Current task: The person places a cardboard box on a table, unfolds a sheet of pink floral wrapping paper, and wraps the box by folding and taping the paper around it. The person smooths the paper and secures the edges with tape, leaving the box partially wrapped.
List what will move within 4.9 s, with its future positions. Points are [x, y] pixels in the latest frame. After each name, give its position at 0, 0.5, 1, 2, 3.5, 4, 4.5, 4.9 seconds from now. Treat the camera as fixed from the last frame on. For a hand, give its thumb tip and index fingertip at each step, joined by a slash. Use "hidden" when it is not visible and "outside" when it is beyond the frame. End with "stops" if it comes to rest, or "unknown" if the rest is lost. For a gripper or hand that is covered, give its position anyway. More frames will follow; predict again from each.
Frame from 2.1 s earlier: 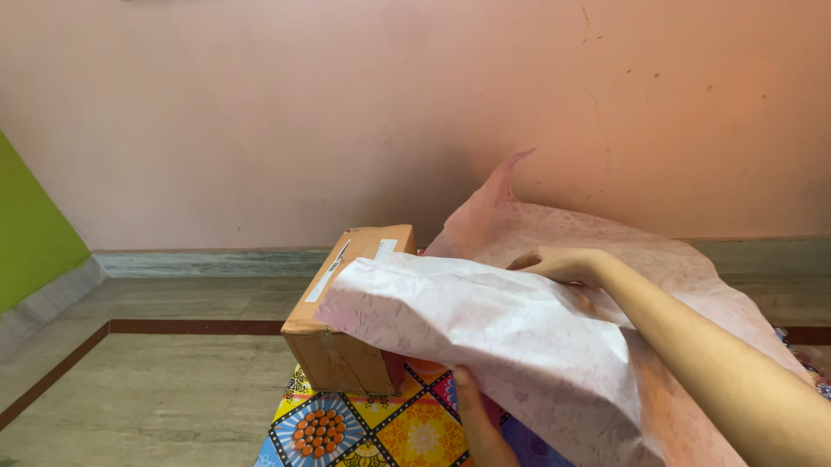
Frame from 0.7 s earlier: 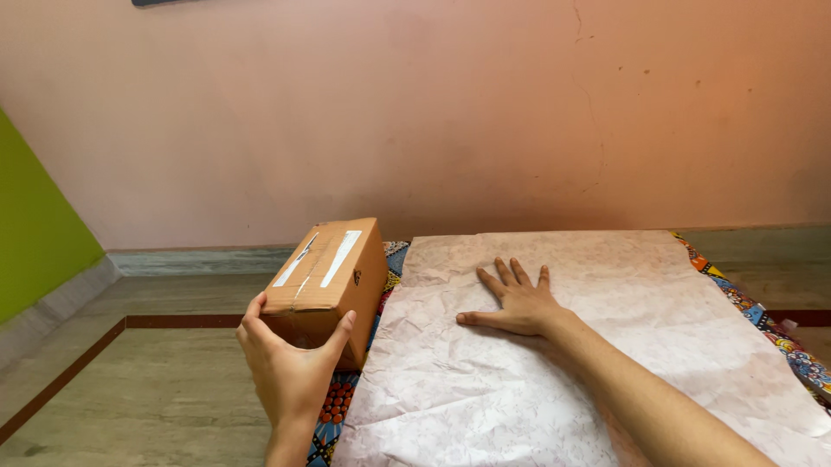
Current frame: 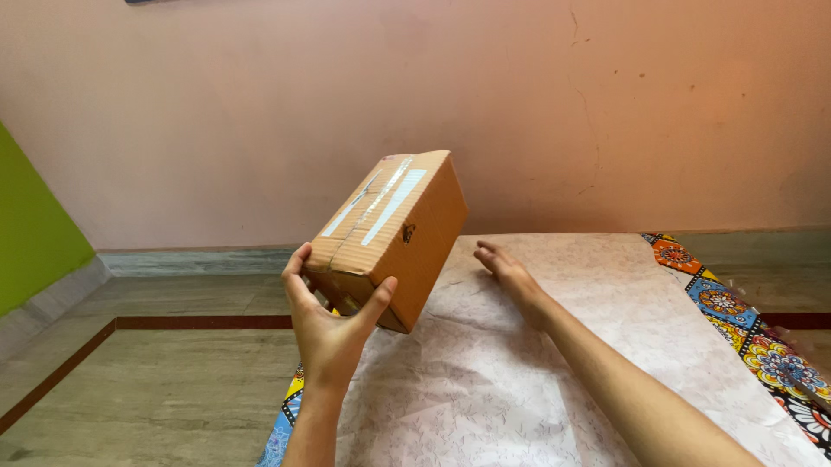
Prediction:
brown cardboard box: [386, 239] [500, 297] [522, 305] [522, 305] [545, 321] stops
pink floral wrapping paper: [552, 357] [552, 357] [574, 406] [551, 389] [534, 404] stops
left hand: [390, 281]/[310, 243] [459, 345]/[403, 258] [382, 277]/[362, 281] [368, 307]/[350, 310] [460, 363]/[440, 314] [464, 372]/[418, 320] [475, 384]/[432, 329] [715, 426]/[707, 381]
right hand: [484, 249]/[480, 242] [599, 217]/[558, 222] [651, 235]/[640, 239] [670, 274]/[676, 258] [628, 380]/[637, 353] [641, 384]/[651, 350] [641, 378]/[639, 359] [768, 345]/[762, 332]

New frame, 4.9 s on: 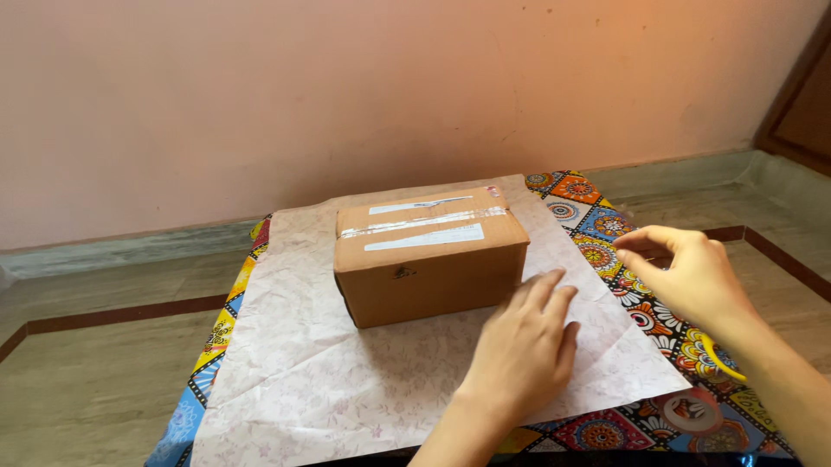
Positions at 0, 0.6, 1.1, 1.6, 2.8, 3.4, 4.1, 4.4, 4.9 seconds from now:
pink floral wrapping paper: [428, 340] [428, 340] [428, 340] [428, 340] [428, 340] [418, 335] [447, 309] [447, 295] [439, 283]
small piece of clear tape: hidden hidden [639, 248] [637, 253] [569, 264] [526, 221] [462, 259] [463, 231] [459, 206]
left hand: [572, 329]/[569, 292] [626, 296]/[614, 263] [628, 295]/[616, 260] [625, 295]/[614, 262] [543, 436]/[519, 358] [444, 393]/[430, 398] [414, 313]/[406, 305] [419, 279]/[405, 279] [412, 264]/[402, 267]
right hand: [624, 255]/[623, 245] [652, 230]/[655, 233] [650, 250]/[654, 246] [650, 260]/[646, 247] [583, 268]/[580, 263] [530, 276]/[537, 216] [496, 315]/[471, 258] [494, 283]/[466, 228] [472, 249]/[463, 202]

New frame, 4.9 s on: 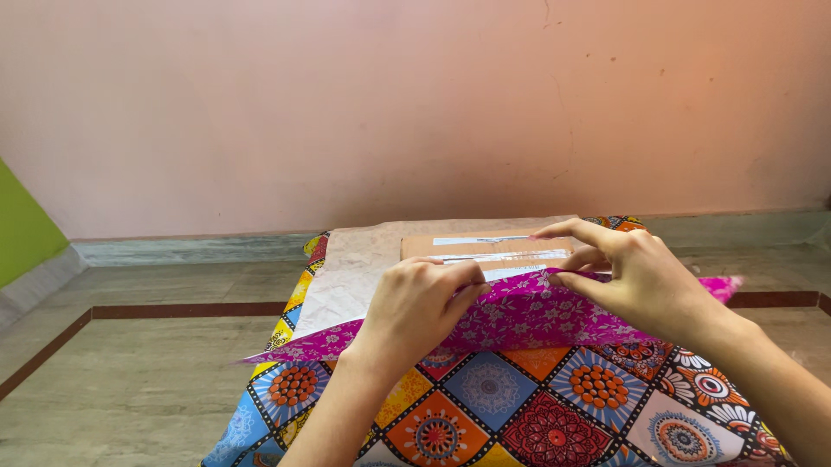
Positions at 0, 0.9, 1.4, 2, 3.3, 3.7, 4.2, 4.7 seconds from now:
pink floral wrapping paper: [500, 309] [482, 306] [482, 305] [494, 310] [487, 311] [487, 307] stops
small piece of clear tape: [532, 236] [535, 236] [534, 233] [535, 234] [596, 231] [600, 224] [615, 217] [625, 199]
left hand: [484, 287]/[471, 288] [369, 278]/[366, 277] [297, 295]/[303, 283] [500, 267]/[485, 254] [499, 270]/[484, 270] [495, 267]/[480, 265] stops
right hand: [544, 278]/[536, 232] [542, 274]/[542, 237] [543, 272]/[542, 233] [549, 274]/[541, 234] [597, 283]/[602, 235] [596, 273]/[605, 227] [627, 274]/[620, 221] [620, 260]/[622, 203]

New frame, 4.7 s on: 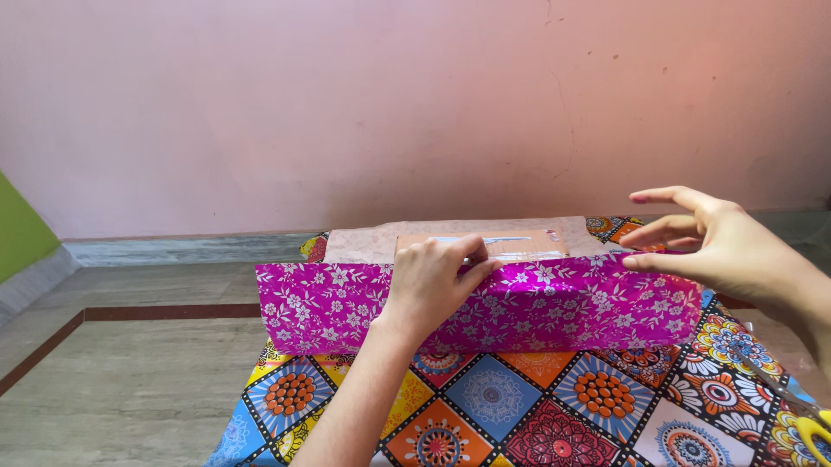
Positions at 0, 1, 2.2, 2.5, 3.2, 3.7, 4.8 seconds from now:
small piece of clear tape: [631, 200] [587, 227] [534, 180] [505, 225] [481, 259] [479, 260] [474, 261]
left hand: [499, 263]/[480, 265] [497, 266]/[481, 266] [498, 263]/[477, 264] [492, 263]/[475, 261] [469, 266]/[467, 259] [467, 266]/[467, 257] [459, 257]/[457, 240]
right hand: [625, 262]/[627, 203] [586, 274]/[588, 230] [541, 247]/[539, 186] [524, 246]/[511, 226] [484, 263]/[485, 252] stops

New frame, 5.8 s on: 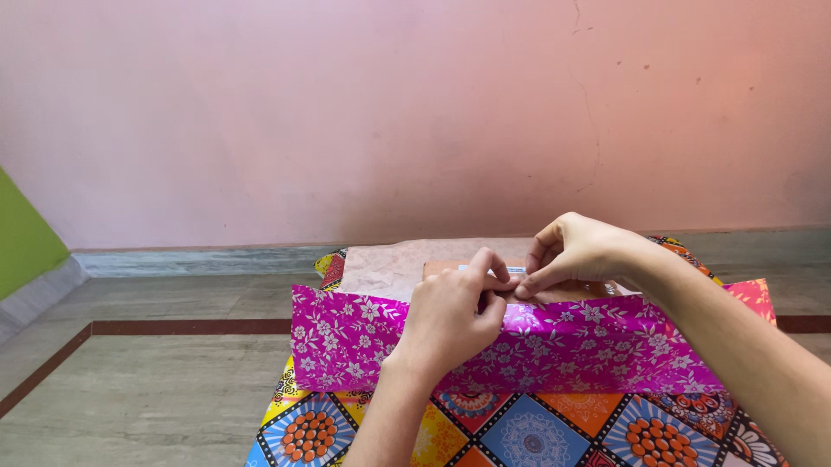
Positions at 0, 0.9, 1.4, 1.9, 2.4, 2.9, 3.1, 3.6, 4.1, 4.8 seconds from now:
left hand: [497, 292]/[498, 278] [495, 290]/[500, 274] [507, 290]/[503, 273] [521, 268]/[513, 251] [528, 282]/[510, 256] stops
right hand: [527, 292]/[537, 281] [522, 281]/[528, 289] [524, 297]/[529, 288] [537, 276]/[525, 274] [540, 352]/[535, 271] [538, 361]/[525, 298] [539, 360]/[527, 303] [541, 358]/[541, 293] [541, 357]/[539, 288] [537, 358]/[538, 308]

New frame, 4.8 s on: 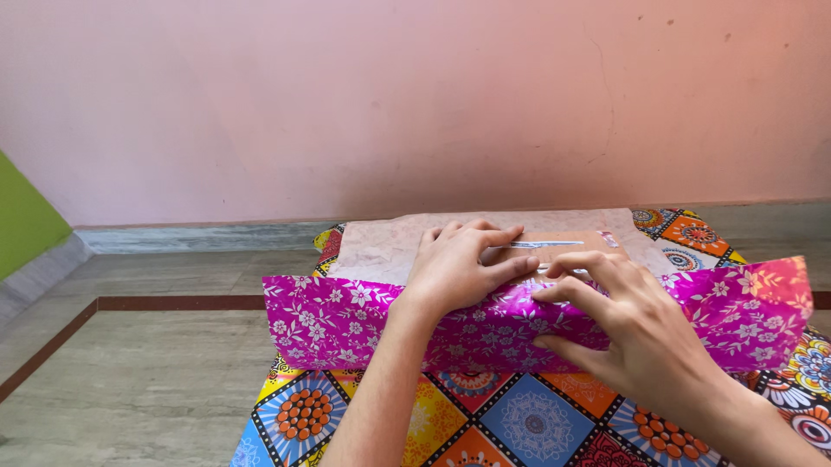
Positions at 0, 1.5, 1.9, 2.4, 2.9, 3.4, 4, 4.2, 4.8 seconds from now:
brown cardboard box: [543, 250] [541, 286] [552, 311] hidden hidden hidden hidden hidden hidden
pink floral wrapping paper: [517, 327] [526, 331] [529, 353] [515, 325] [516, 301] [513, 299] [513, 305] [512, 307] [519, 296]
left hand: [534, 266]/[517, 234] [464, 347]/[466, 248] [452, 350]/[454, 269] [455, 313]/[449, 256] [517, 260]/[486, 233] [504, 244]/[476, 226] [508, 244]/[460, 230] [506, 246]/[448, 225] [537, 286]/[507, 253]
right hand: [536, 344]/[538, 292] [608, 341]/[586, 263] [615, 344]/[593, 273] [591, 293]/[573, 251] [573, 249]/[556, 223] [563, 238]/[551, 219] [565, 239]/[548, 223] [562, 237]/[548, 223] [563, 234]/[549, 216]

